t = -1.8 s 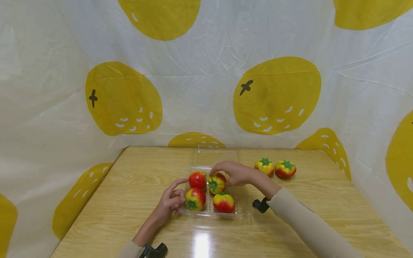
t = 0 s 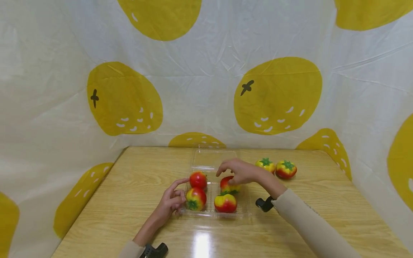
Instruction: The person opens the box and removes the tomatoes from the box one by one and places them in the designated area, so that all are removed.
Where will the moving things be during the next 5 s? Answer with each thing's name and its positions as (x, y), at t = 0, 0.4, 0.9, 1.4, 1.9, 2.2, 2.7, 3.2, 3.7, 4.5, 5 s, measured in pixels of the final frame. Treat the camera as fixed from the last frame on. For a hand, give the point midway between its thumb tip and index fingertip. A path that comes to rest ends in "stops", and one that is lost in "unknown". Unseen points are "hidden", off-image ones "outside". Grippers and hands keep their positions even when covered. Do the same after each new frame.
red and yellow tomato: (230, 186) (230, 186) (229, 186) (228, 183) (229, 176) (232, 175) (238, 174) (249, 173) (255, 174) (266, 169) (276, 165)
right hand: (227, 182) (228, 184) (231, 189) (230, 186) (230, 180) (230, 178) (238, 177) (250, 176) (259, 176) (271, 171) (282, 166)

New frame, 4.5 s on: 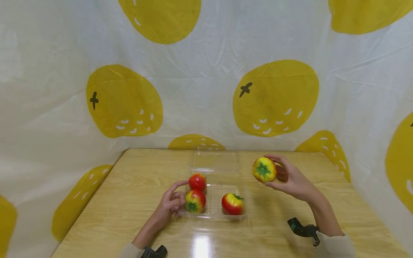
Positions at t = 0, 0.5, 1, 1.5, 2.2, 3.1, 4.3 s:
red and yellow tomato: (265, 170) (274, 165) (278, 163) (287, 162) (293, 159) (296, 161) (304, 162)
right hand: (270, 171) (281, 167) (285, 165) (294, 162) (299, 160) (302, 161) (311, 162)

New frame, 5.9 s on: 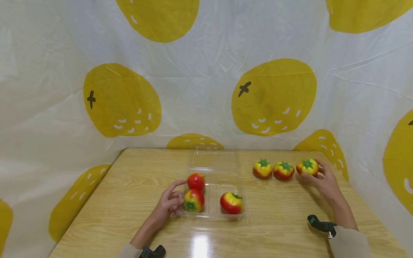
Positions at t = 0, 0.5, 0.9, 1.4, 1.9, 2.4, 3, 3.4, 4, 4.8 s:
right hand: (315, 167) (316, 170) (315, 170) (317, 172) (317, 171) (317, 171) (320, 167) (321, 164) (316, 157) (300, 154)

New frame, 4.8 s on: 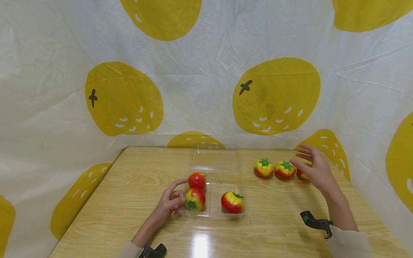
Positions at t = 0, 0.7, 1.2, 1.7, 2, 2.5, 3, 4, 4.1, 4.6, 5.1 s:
red and yellow tomato: (232, 203) (232, 203) (232, 203) (232, 203) (232, 203) (232, 203) (232, 203) (224, 199) stops
right hand: (302, 153) (275, 157) (259, 166) (246, 176) (242, 180) (240, 185) (235, 191) (228, 197) (227, 197) (224, 199) (224, 199)

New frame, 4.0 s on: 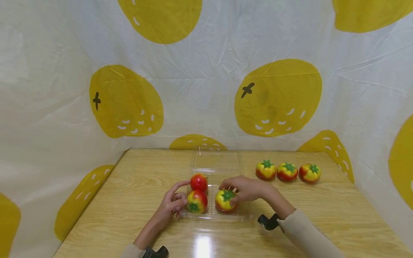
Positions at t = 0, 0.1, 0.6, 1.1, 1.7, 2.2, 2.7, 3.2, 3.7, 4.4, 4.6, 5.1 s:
red and yellow tomato: (226, 201) (225, 201) (223, 202) (223, 201) (225, 194) (227, 190) (225, 190) (227, 188) (235, 185) (254, 182) (258, 182) (265, 182)
right hand: (230, 199) (229, 199) (227, 201) (226, 201) (228, 194) (230, 191) (228, 191) (229, 188) (238, 184) (258, 182) (262, 181) (269, 182)

